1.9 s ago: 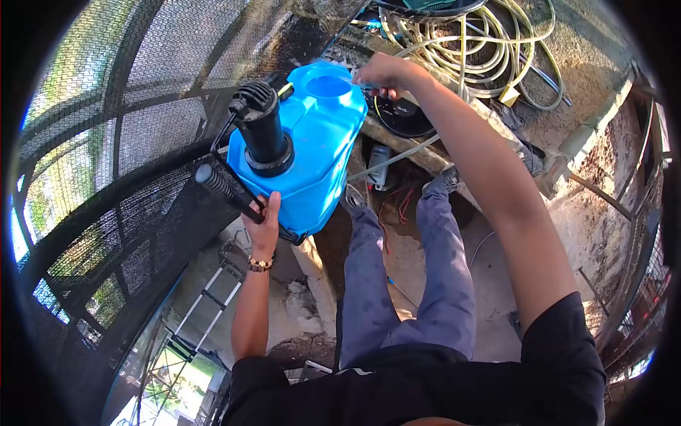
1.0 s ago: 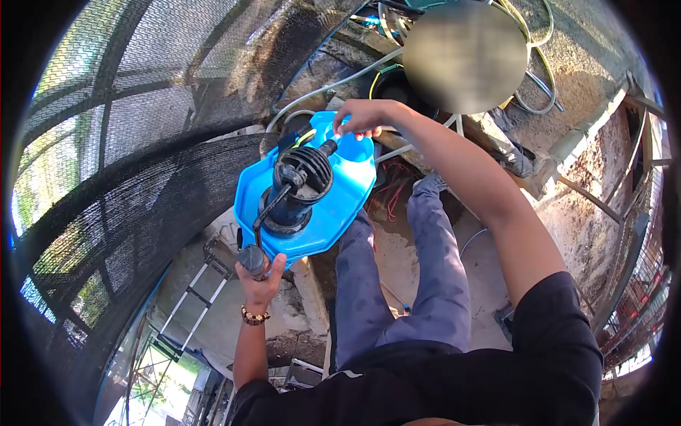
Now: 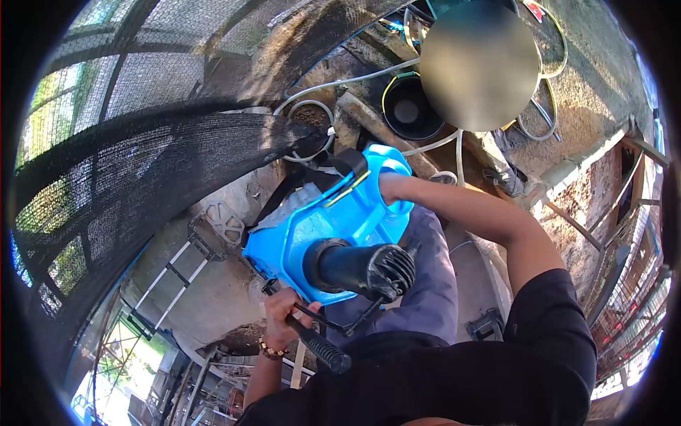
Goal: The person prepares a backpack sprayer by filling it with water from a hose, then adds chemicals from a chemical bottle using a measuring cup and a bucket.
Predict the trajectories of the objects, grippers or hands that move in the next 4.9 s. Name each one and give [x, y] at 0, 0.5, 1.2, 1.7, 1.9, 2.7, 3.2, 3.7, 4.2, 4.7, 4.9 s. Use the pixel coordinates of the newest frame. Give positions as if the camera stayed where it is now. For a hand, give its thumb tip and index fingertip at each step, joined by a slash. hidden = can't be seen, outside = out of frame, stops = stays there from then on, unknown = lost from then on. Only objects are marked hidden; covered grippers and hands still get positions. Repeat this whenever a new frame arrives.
blue backpack sprayer: [328, 229] [317, 247] [302, 243] [301, 247] [301, 249] [301, 246] [302, 245] [302, 244] stops
left hand: [316, 304]/[295, 312] [319, 325]/[297, 333] [308, 311]/[289, 320] [312, 313]/[292, 322] [306, 315]/[287, 324] [309, 314]/[292, 319] [314, 311]/[298, 316] [315, 312]/[298, 316] [307, 310]/[290, 314] [312, 304]/[294, 311] [312, 307]/[295, 313]
right hand: [381, 204]/[371, 195] [362, 228]/[355, 225] unknown

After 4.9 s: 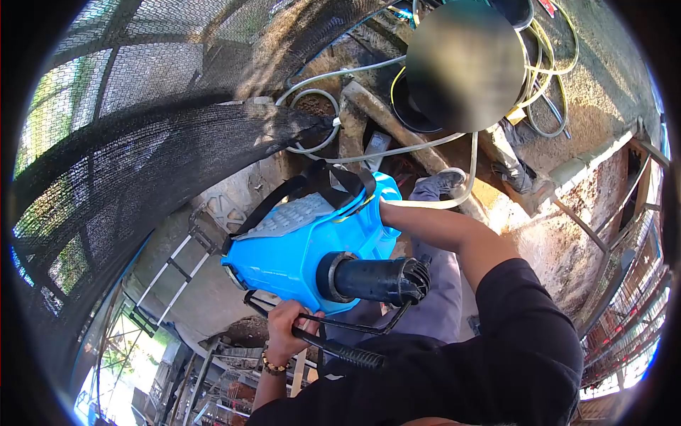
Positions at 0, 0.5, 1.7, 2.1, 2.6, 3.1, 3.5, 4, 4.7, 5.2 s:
blue backpack sprayer: [312, 245] [320, 245] [325, 170] [306, 150] [308, 129] [325, 115] [360, 117] [411, 86] [462, 36] [456, 21]
pale yellow water hose: hidden hidden [476, 193] [483, 204] [492, 203] [491, 203] [492, 200] [475, 196] [475, 193] [508, 172]
left hand: [320, 315]/[302, 323] [328, 312]/[311, 320] [315, 130]/[301, 142] [319, 97]/[301, 109] [337, 80]/[317, 78] [358, 88]/[342, 87] [358, 100]/[333, 101] [342, 107]/[323, 125] [455, 24]/[449, 39] [429, 43]/[420, 54]

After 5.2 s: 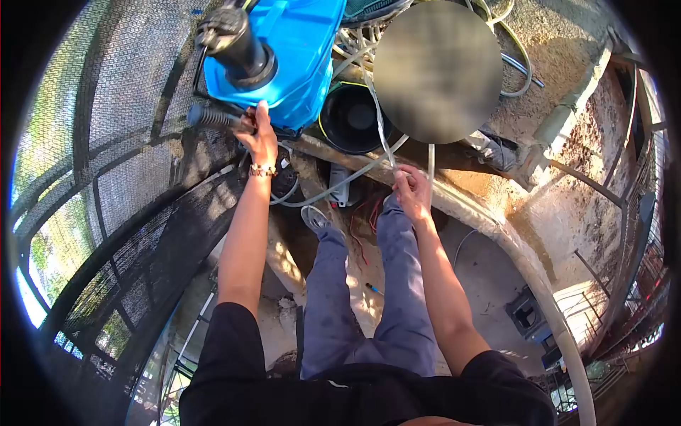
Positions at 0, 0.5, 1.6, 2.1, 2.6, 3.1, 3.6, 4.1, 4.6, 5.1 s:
blue backpack sprayer: [279, 59] [263, 96] [241, 112] [145, 153] [229, 100] [231, 96] [233, 97] [241, 93] [252, 89] [256, 90]
pale yellow water hose: [430, 176] [428, 171] [353, 127] [336, 138] [334, 124] [313, 115] [346, 87] [323, 111] [369, 73] [367, 71]
left hand: [262, 103]/[260, 118] [264, 166]/[271, 177] [280, 204]/[261, 187] [160, 204]/[153, 175] [243, 142]/[221, 146] [239, 131]/[225, 141] [249, 131]/[237, 140] [256, 130]/[243, 137] [265, 132]/[251, 138] [272, 132]/[257, 138]
right hand: [397, 173]/[396, 168] [394, 168]/[392, 162] [237, 62]/[241, 65] [240, 62]/[246, 60] [245, 64]/[248, 60] [237, 63]/[241, 61] [260, 38]/[265, 34] [264, 48]/[268, 46] [261, 48]/[268, 49] [273, 55]/[276, 53]

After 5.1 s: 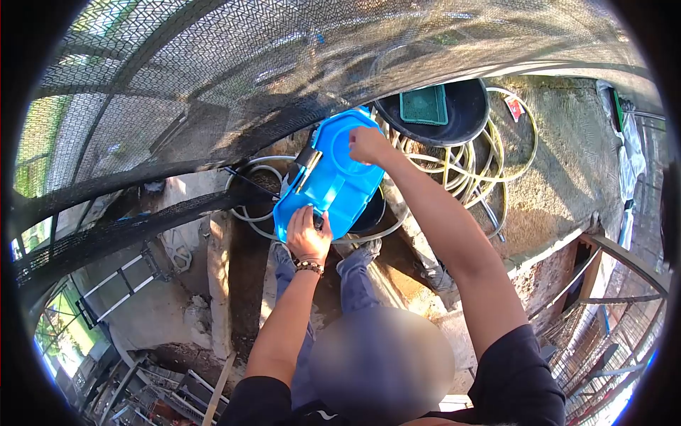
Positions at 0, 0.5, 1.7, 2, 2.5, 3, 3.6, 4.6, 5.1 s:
blue backpack sprayer: [332, 176] [332, 180] [328, 174] [317, 168] [323, 171] [331, 182] [316, 185] [316, 186] [311, 177]
pale yellow water hose: [404, 213] [400, 217] [409, 240] [403, 245] [405, 189] [396, 212] [386, 210] [402, 202] [385, 226]
left hand: [323, 214]/[310, 208] [325, 216]/[312, 210] [317, 211]/[308, 206] [301, 202]/[291, 198] [325, 192]/[307, 184] [340, 205]/[328, 204] [343, 209]/[331, 209] [338, 207]/[327, 207] [314, 191]/[307, 183]
right hand: [356, 152]/[357, 149] [357, 156]/[357, 149] [365, 161]/[367, 158] [370, 158]/[372, 155] [346, 145]/[349, 147] [344, 162]/[348, 158] [344, 169]/[342, 162] [346, 146]/[343, 140] [351, 163]/[353, 142]

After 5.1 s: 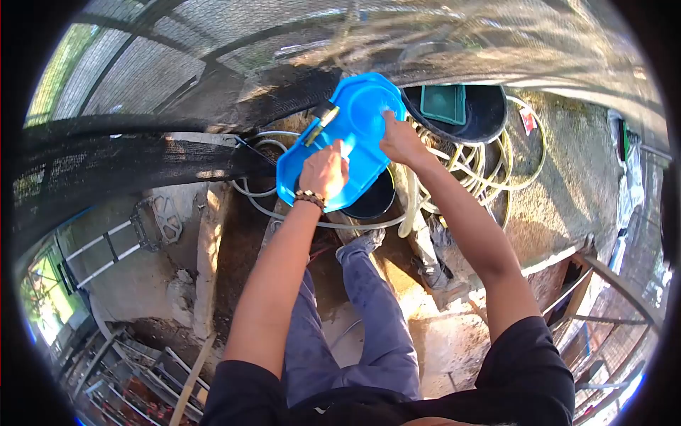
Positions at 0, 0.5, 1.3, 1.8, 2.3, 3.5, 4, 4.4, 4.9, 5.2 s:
blue backpack sprayer: [343, 144] [349, 146] [322, 200] [324, 199] [342, 219] [334, 228] [310, 200] [303, 165] [315, 132] [328, 135]
pale yellow water hose: [410, 208] [404, 244] [386, 252] [406, 284] [421, 291] [388, 274] [415, 258] [393, 254] [404, 270] [413, 271]
left hand: [344, 160]/[336, 150] [357, 146]/[338, 141] [275, 158]/[255, 168] [276, 121]/[271, 123] [300, 161]/[295, 161] [294, 187]/[294, 189] [246, 167]/[252, 170] [225, 167]/[211, 181] [284, 128]/[279, 133] [309, 125]/[293, 130]
right hand: [384, 138]/[387, 117] [419, 197]/[411, 201] [397, 210]/[389, 219] [396, 262]/[400, 274] [404, 275]/[416, 284] [364, 252]/[385, 259] [409, 231]/[411, 243] [404, 213]/[394, 223] [409, 242]/[398, 254] [418, 249]/[409, 261]

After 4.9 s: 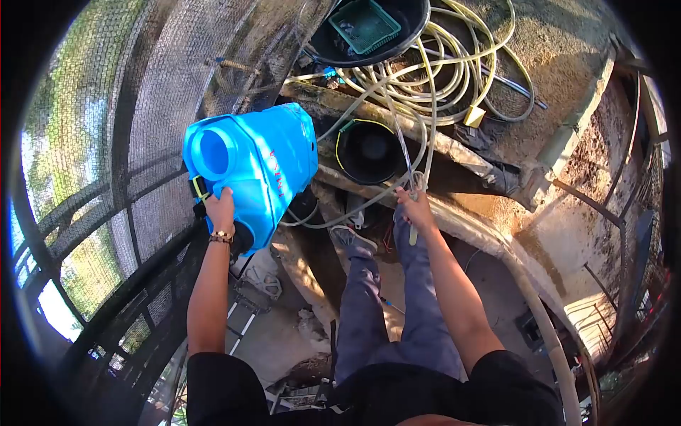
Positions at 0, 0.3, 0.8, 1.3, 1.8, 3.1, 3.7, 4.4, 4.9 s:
blue backpack sprayer: [251, 170] [275, 155] [284, 140] [289, 134] [281, 135] [292, 147] [270, 157] [202, 206] [202, 206]
pale yellow water hose: [415, 213] [428, 207] [427, 199] [416, 194] [411, 199] [406, 188] [382, 156] [321, 153] [279, 134]
left hand: [229, 189]/[227, 195] [252, 165]/[248, 176] [271, 147]/[267, 162] [271, 141]/[269, 158] [258, 140]/[256, 152] [280, 156]/[276, 158] [265, 160]/[258, 153] [350, 125]/[357, 113] [283, 126]/[302, 126]
right hand: [399, 185]/[401, 201] [417, 183]/[419, 199] [418, 172]/[418, 184] [425, 169]/[416, 178] [420, 179]/[411, 194] [408, 192]/[402, 206] [383, 165]/[388, 162] [248, 128]/[264, 121] [315, 138]/[347, 148]

